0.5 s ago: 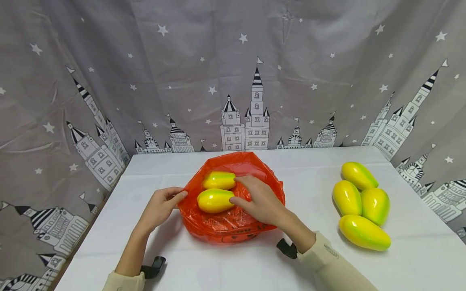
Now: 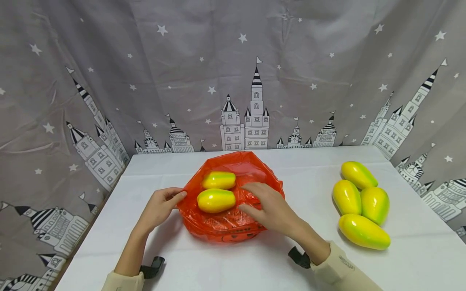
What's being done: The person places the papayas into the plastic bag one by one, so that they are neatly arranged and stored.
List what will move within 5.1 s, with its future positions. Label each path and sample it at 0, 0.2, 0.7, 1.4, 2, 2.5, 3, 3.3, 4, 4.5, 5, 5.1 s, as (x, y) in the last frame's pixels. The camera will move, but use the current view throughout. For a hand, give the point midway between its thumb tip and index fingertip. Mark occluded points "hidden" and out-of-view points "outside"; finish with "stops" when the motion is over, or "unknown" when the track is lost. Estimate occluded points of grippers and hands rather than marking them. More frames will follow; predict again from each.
right hand: (231, 197) (238, 198) (252, 201) (276, 207) (299, 217) (310, 215) (326, 217) (336, 218) (342, 225) stops

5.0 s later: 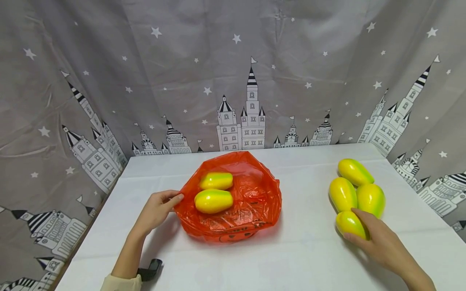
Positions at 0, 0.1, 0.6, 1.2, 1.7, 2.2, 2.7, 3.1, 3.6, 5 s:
yellow-green papaya: (357, 228) (357, 228) (357, 228) (358, 228) (355, 226) (349, 225) (344, 222) (343, 223) (335, 221) (295, 205)
right hand: (338, 222) (338, 222) (338, 221) (340, 222) (337, 220) (330, 219) (329, 215) (327, 216) (317, 213) (279, 202)

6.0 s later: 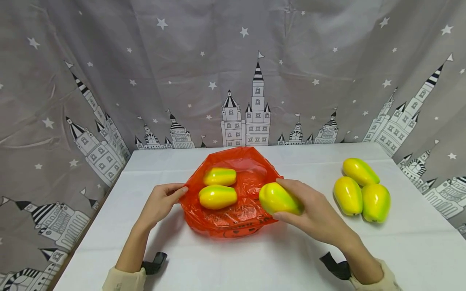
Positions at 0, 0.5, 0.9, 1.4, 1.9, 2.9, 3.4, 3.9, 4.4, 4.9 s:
yellow-green papaya: (282, 200) (265, 200) (255, 199) (233, 202) (225, 201) (219, 211) (218, 213) (217, 216) stops
right hand: (265, 197) (248, 197) (239, 198) (216, 200) (210, 199) (204, 207) (202, 211) (201, 214) stops

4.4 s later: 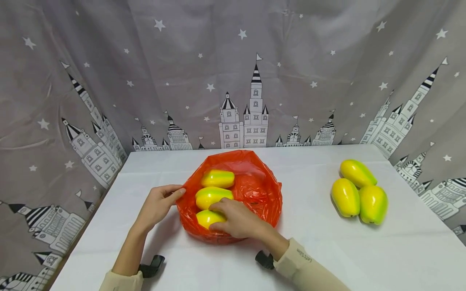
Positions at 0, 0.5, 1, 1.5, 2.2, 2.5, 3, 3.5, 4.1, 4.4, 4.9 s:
right hand: (200, 217) (199, 218) (199, 219) (204, 216) (222, 212) (234, 208) (250, 206) (270, 203) (296, 199) (311, 193) (324, 185)

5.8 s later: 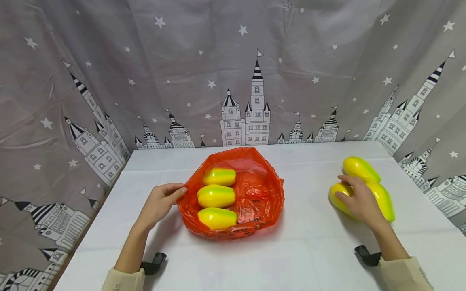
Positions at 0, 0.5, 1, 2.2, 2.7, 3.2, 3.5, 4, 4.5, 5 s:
yellow-green papaya: (345, 200) (345, 200) (345, 201) (346, 202) (346, 202) (346, 200) (343, 198) (336, 197) (332, 195) (325, 194)
right hand: (328, 185) (327, 191) (327, 191) (328, 192) (328, 191) (329, 190) (325, 189) (319, 189) (315, 187) (308, 188)

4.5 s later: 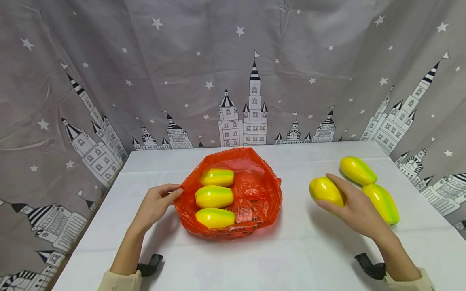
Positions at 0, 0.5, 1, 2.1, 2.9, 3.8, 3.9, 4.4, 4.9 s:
yellow-green papaya: (328, 194) (322, 193) (306, 194) (266, 186) (250, 175) stops
right hand: (312, 187) (306, 187) (290, 189) (250, 180) (234, 173) (230, 174) stops

